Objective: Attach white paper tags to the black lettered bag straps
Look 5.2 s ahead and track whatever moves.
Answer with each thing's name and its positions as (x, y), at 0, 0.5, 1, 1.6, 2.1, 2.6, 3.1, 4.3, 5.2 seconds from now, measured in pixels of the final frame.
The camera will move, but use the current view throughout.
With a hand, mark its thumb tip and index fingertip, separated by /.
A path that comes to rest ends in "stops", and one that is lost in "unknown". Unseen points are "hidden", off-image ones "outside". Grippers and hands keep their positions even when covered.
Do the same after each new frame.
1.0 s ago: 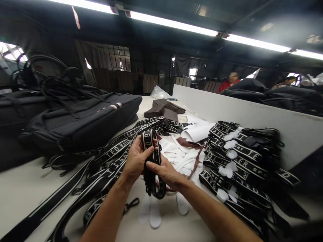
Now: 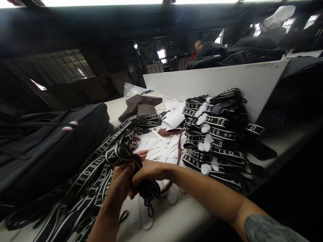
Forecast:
black lettered bag strap: (135, 171) (117, 156) (109, 157) (111, 156) (122, 149) (90, 161) (116, 159) (121, 157) (124, 161)
white paper tag: hidden hidden hidden hidden hidden hidden (160, 138) (135, 166) (133, 163)
white paper tag: hidden hidden hidden hidden hidden hidden (159, 138) (128, 169) (127, 165)
left hand: (135, 161)/(142, 154) (111, 152)/(127, 150) (113, 155)/(117, 150) (110, 154)/(118, 150) (123, 154)/(135, 152) (94, 156)/(97, 159) (117, 153)/(122, 152) (130, 155)/(127, 154) (133, 156)/(133, 156)
right hand: (133, 187)/(130, 189) (126, 179)/(128, 180) (122, 172)/(128, 163) (124, 171)/(132, 153) (126, 172)/(127, 158) (156, 144)/(153, 141) (163, 140)/(162, 139) (129, 157)/(131, 159) (131, 155)/(134, 155)

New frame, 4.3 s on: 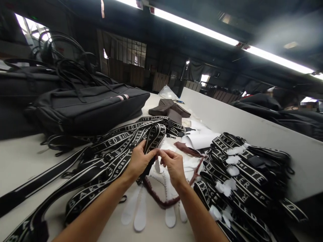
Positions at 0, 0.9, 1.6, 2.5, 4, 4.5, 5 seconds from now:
black lettered bag strap: (151, 147) (154, 152) (153, 154) (151, 155) (144, 145) (149, 147) (150, 148)
white paper tag: (158, 161) (160, 158) (159, 162) (155, 173) (152, 141) (157, 156) (173, 151)
white paper tag: (158, 161) (160, 158) (159, 163) (155, 173) (179, 146) (178, 152) (178, 152)
left hand: (160, 149)/(155, 146) (165, 153)/(159, 152) (163, 154)/(161, 152) (162, 155)/(161, 153) (155, 143)/(150, 143) (160, 148)/(155, 146) (157, 143)/(155, 143)
right hand: (159, 151)/(157, 153) (164, 151)/(162, 152) (164, 152)/(162, 152) (162, 153)/(160, 153) (179, 148)/(178, 150) (158, 157)/(156, 161) (176, 145)/(175, 149)

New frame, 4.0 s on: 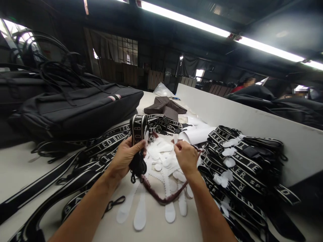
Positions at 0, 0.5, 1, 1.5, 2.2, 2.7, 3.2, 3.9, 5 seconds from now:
black lettered bag strap: (138, 145) (144, 146) (145, 148) (155, 157) (151, 153) (157, 151) (151, 152) (152, 159) (156, 165)
white paper tag: (146, 140) (152, 155) (170, 148) (162, 153) (149, 148) (156, 148) (149, 145) (156, 148) (158, 148)
left hand: (149, 142)/(144, 142) (154, 146)/(150, 144) (152, 142)/(150, 142) (161, 150)/(162, 154) (158, 149)/(154, 143) (160, 151)/(159, 147) (153, 145)/(150, 144) (157, 153)/(155, 155) (156, 150)/(155, 150)
right hand: (176, 145)/(174, 147) (153, 156)/(152, 160) (172, 142)/(171, 146) (163, 150)/(165, 151) (157, 150)/(158, 146) (161, 146)/(163, 147) (157, 149)/(160, 150) (157, 151)/(154, 153) (157, 150)/(160, 154)

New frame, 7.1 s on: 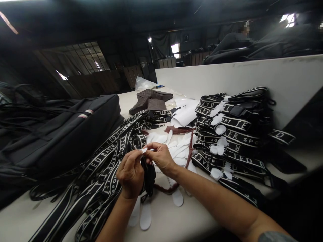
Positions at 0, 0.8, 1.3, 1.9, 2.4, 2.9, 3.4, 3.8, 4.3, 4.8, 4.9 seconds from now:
black lettered bag strap: (146, 169) (145, 164) (145, 162) (145, 160) (138, 151) (136, 151) (132, 161) (115, 175) (171, 116) (222, 61) (227, 88)
white paper tag: (144, 151) (143, 152) (142, 151) (143, 150) (140, 150) (136, 153) (133, 154) (116, 170) (173, 119) (222, 75) (225, 90)
left hand: (140, 154)/(143, 152) (141, 150)/(143, 151) (143, 152)/(144, 152) (138, 148)/(139, 151) (138, 151)/(138, 155) (135, 148)/(134, 152) (133, 146)/(130, 145) (125, 145)/(128, 141) unknown
right hand: (139, 151)/(143, 151) (149, 150)/(147, 149) (144, 148)/(146, 154) (147, 147)/(149, 152) (145, 147)/(145, 150) (143, 148)/(145, 151) (139, 149)/(140, 148) (131, 162)/(132, 163) unknown

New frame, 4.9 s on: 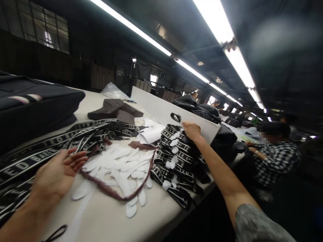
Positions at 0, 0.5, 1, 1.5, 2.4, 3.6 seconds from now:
black lettered bag strap: hidden hidden (62, 159) (82, 150) (70, 136) (113, 128)
left hand: (73, 152)/(76, 152) (40, 156)/(43, 154) (31, 156)/(37, 154) (65, 149)/(71, 151) unknown
right hand: (183, 125)/(181, 124) (127, 147)/(124, 146) (62, 163)/(71, 150) (96, 128)/(98, 120) (76, 107)/(62, 100) (127, 81)/(126, 61)

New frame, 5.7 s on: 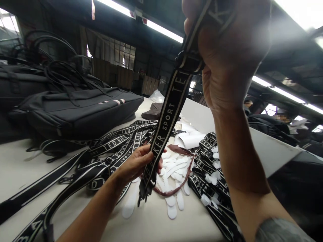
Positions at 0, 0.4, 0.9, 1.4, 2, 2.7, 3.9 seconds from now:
black lettered bag strap: (170, 111) (183, 137) (198, 151) (202, 172) (175, 166) (169, 173) (183, 170)
left hand: (154, 153)/(163, 152) (176, 165)/(175, 161) (216, 181)/(201, 183) (215, 143)/(199, 137) (184, 143)/(176, 141) (177, 151)/(172, 146) (186, 162)/(184, 171)

